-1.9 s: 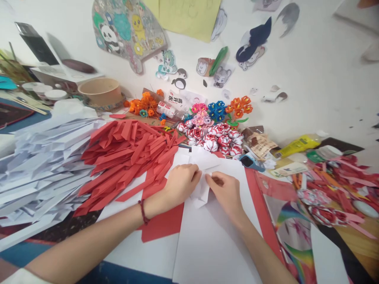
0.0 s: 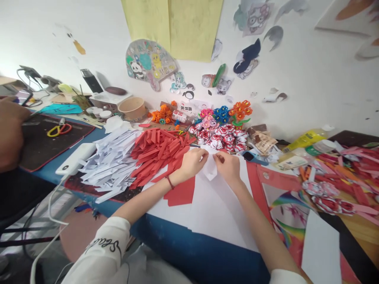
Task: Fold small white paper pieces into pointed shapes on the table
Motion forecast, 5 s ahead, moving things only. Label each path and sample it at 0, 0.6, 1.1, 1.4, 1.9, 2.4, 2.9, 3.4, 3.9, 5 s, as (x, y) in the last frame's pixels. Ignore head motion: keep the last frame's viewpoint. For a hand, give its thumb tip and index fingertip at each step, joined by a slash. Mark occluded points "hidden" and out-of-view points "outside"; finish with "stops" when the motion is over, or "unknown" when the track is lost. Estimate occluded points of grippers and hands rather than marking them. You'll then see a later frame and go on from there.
small white folded paper: (210, 169) (207, 175) (208, 173) (206, 173) (205, 175) (204, 175) (204, 175) (205, 175) (205, 176) (205, 178)
left hand: (206, 157)/(207, 157) (205, 162)/(207, 163) (206, 162)/(205, 165) (205, 161)/(205, 165) (205, 164)/(205, 165) (205, 164)/(206, 164) (205, 165)/(207, 163) (204, 165)/(206, 164) (205, 166)/(207, 165) (204, 168)/(207, 166)
right hand: (216, 157)/(215, 159) (215, 165)/(212, 166) (215, 165)/(212, 166) (214, 167)/(211, 164) (213, 167)/(209, 163) (211, 167)/(207, 167) (212, 168)/(208, 165) (212, 167)/(206, 166) (212, 168)/(206, 167) (211, 170)/(207, 169)

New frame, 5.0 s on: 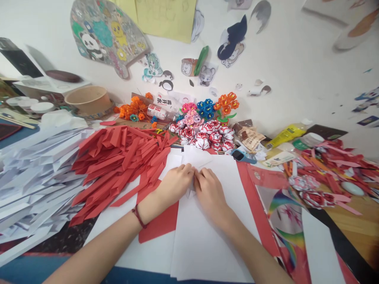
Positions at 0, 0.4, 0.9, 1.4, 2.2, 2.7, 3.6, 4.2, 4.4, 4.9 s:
small white folded paper: (191, 189) (191, 190) (190, 189) (190, 187) (191, 185) (196, 170) (192, 175) stops
left hand: (190, 176)/(193, 173) (189, 177)/(192, 175) (189, 177)/(190, 178) (185, 175)/(186, 177) (189, 171)/(188, 173) (189, 169)/(186, 167) (183, 172)/(186, 170) (185, 170)/(190, 170) (187, 169)/(191, 170) (185, 171)/(194, 172)
right hand: (198, 178)/(193, 177) (198, 178)/(197, 186) (196, 177)/(194, 175) (196, 178)/(194, 169) (198, 174)/(194, 168) (207, 166)/(208, 173) (200, 172)/(200, 170) (199, 172)/(198, 170) (200, 172)/(198, 173) (204, 174)/(196, 174)

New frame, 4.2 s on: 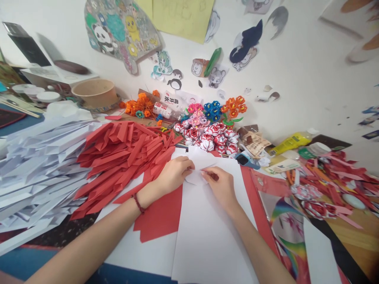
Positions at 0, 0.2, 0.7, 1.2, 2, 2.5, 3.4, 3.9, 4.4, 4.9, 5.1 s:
left hand: (190, 170)/(194, 171) (192, 170)/(196, 171) (190, 171)/(199, 173) (193, 174)/(196, 176) (195, 179)/(192, 180) (194, 179)/(192, 180) (193, 179)/(191, 180) (190, 177)/(194, 178) (186, 174)/(194, 175) (190, 171)/(192, 171) (193, 174)/(192, 172)
right hand: (204, 174)/(202, 172) (205, 174)/(203, 174) (209, 176)/(201, 175) (205, 177)/(204, 182) (204, 180)/(203, 183) (205, 182)/(202, 184) (208, 183)/(201, 185) (210, 185)/(199, 181) (213, 184)/(201, 177) (212, 178)/(202, 173) (205, 177)/(201, 173)

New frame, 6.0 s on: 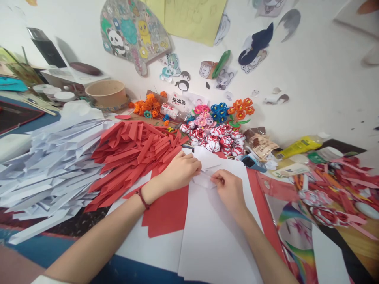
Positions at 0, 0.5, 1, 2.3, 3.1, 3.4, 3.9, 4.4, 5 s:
small white folded paper: (204, 181) (212, 167) (205, 176) (204, 180) stops
left hand: (200, 172)/(197, 172) (205, 163)/(198, 163) (203, 168)/(200, 171) (198, 176)/(199, 177) (198, 173)/(203, 174) (199, 173)/(204, 174) (200, 175)/(202, 177) (200, 179)/(199, 178) (194, 180)/(195, 184)
right hand: (215, 178)/(213, 181) (213, 173)/(214, 179) (208, 173)/(209, 181) (212, 177)/(208, 176) (213, 178)/(207, 175) (214, 178)/(208, 178) (214, 180)/(209, 183) (212, 180)/(207, 177) (213, 183)/(206, 184)

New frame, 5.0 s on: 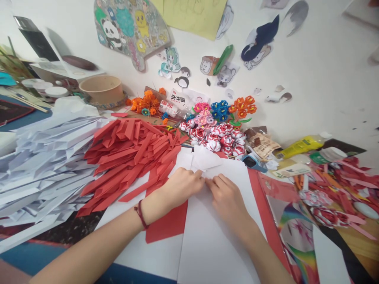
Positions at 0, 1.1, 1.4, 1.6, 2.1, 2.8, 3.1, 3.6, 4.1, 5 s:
left hand: (194, 181)/(195, 185) (195, 182)/(197, 183) (192, 179)/(191, 183) (196, 177)/(196, 177) (199, 177)/(200, 179) (196, 180)/(196, 184) (194, 185)/(194, 189) (197, 184)/(197, 188) (195, 184)/(194, 189) (197, 183)/(196, 187)
right hand: (213, 184)/(206, 185) (218, 190)/(205, 184) (222, 192)/(210, 181) (219, 190)/(210, 182) (212, 184)/(209, 183) (214, 183)/(211, 187) (215, 184)/(212, 192) (218, 186)/(211, 190) (219, 186)/(210, 189) (215, 185)/(209, 186)

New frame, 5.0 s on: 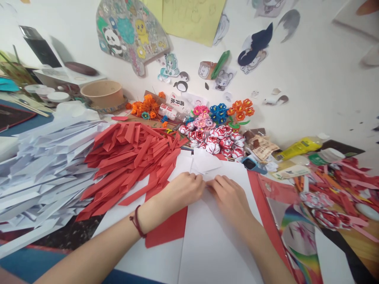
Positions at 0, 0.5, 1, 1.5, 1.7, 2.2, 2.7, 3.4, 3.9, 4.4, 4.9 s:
left hand: (197, 186)/(196, 189) (197, 185)/(199, 190) (202, 184)/(198, 186) (199, 177)/(195, 179) (198, 176)/(193, 179) (200, 178)/(197, 181) (198, 177)/(198, 183) (195, 177)/(196, 181) (197, 176)/(195, 181) (201, 174)/(193, 178) (199, 172)/(193, 178)
right hand: (215, 187)/(209, 189) (227, 189)/(218, 188) (228, 188)/(219, 186) (230, 189)/(221, 188) (226, 187)/(219, 186) (226, 190)/(216, 187) (215, 185)/(209, 186) (213, 188)/(210, 193) (215, 189)/(213, 194) (220, 184)/(217, 187) (224, 183)/(221, 185)

